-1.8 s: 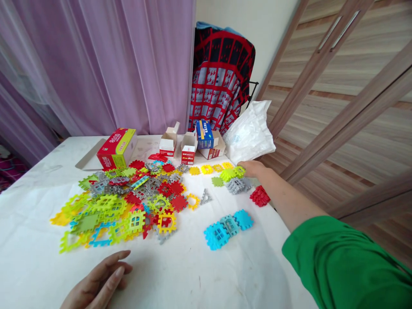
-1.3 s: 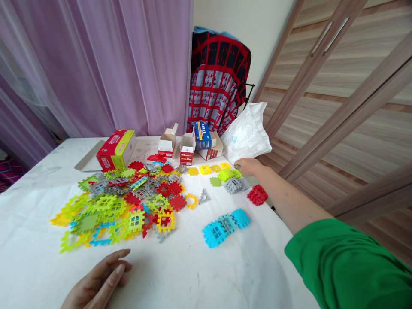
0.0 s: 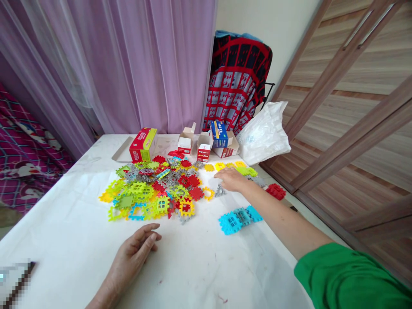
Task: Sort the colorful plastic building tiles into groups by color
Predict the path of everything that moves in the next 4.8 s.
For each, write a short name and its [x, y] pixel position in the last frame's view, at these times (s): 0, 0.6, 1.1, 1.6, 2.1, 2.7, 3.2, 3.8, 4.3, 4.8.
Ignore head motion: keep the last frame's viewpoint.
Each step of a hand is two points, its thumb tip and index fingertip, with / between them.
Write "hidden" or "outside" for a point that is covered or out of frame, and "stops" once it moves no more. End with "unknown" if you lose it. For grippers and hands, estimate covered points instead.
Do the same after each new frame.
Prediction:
solid red square tile: [197, 194] [194, 196] [201, 199] [202, 200] [216, 190] [249, 193] [252, 196] [256, 201] stops
right hand: [222, 183]/[213, 179] [195, 202]/[193, 191] [205, 205]/[200, 191] [205, 207]/[200, 190] [218, 190]/[217, 187] [247, 197]/[251, 190] [251, 200]/[251, 195] [247, 207]/[242, 207] [251, 212]/[246, 213] [245, 215]/[230, 213]

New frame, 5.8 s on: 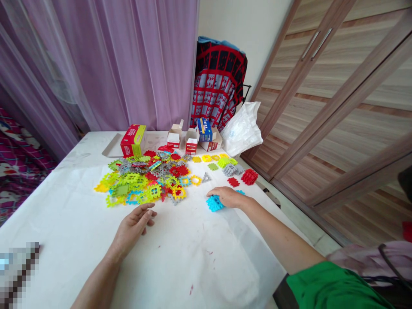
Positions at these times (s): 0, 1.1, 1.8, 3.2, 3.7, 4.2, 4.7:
right hand: [220, 199]/[206, 198] [239, 188]/[234, 182] [244, 201]/[233, 196] [232, 210]/[217, 193] [221, 210]/[207, 199] [221, 213]/[210, 202] [222, 203]/[212, 188]

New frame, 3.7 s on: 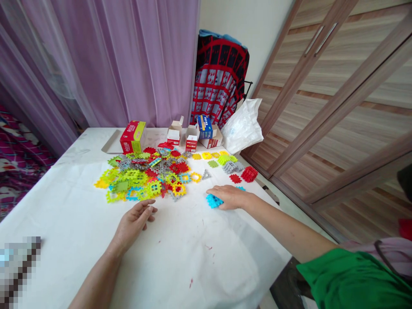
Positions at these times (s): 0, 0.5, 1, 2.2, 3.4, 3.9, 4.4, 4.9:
right hand: [221, 206]/[206, 195] [221, 209]/[210, 198] [221, 200]/[212, 184] [243, 181]/[236, 176] [244, 179]/[254, 172] [244, 181]/[257, 172] [231, 175]/[229, 166] [163, 198]/[162, 189]

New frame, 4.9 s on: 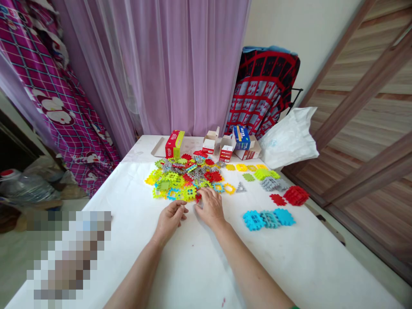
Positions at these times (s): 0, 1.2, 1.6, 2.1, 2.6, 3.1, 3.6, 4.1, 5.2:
red triangular tile: hidden [196, 196] [197, 206] stops
lime green square window tile: [189, 193] [189, 193] [189, 193] [189, 193] [189, 193] [189, 193] [189, 193] [192, 192] [211, 196]
left hand: [187, 206]/[186, 204] [184, 202]/[181, 201] [185, 203]/[184, 206] [187, 206]/[186, 207] [187, 206]/[187, 206] [179, 200]/[184, 194] [183, 199]/[186, 198] [192, 198]/[189, 200] [203, 210]/[204, 205]
right hand: [197, 203]/[197, 193] [201, 202]/[195, 190] [202, 201]/[196, 195] [202, 202]/[196, 196] [208, 199]/[202, 195] [211, 210]/[204, 204] [215, 215]/[207, 209] [214, 215]/[207, 207] [207, 204]/[210, 191]

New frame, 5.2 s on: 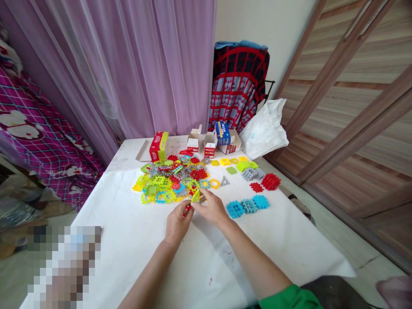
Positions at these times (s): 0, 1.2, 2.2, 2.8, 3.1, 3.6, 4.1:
lime green square window tile: [196, 197] hidden [222, 173] stops
lime green open frame tile: hidden hidden [194, 188] [193, 190] [186, 197] [187, 205] [221, 170]
left hand: [191, 210]/[191, 205] [175, 212]/[176, 205] [174, 210]/[175, 204] [176, 210]/[177, 205] [185, 204]/[182, 203] [184, 203]/[184, 204] [185, 204]/[188, 204]

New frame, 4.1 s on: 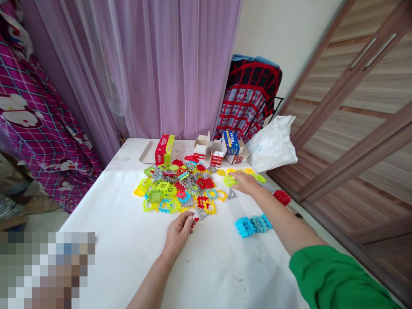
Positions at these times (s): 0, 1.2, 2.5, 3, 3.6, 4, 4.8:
lime green lattice tile: hidden hidden [163, 191] [163, 191] [165, 190] [167, 189] [173, 200]
left hand: [194, 216]/[194, 216] [193, 215]/[193, 216] [178, 213]/[180, 214] [176, 212]/[178, 213] [171, 192]/[165, 189] [167, 191]/[162, 189] [168, 197]/[168, 194]
right hand: [233, 187]/[228, 176] [221, 187]/[217, 180] [201, 215]/[195, 213] stops

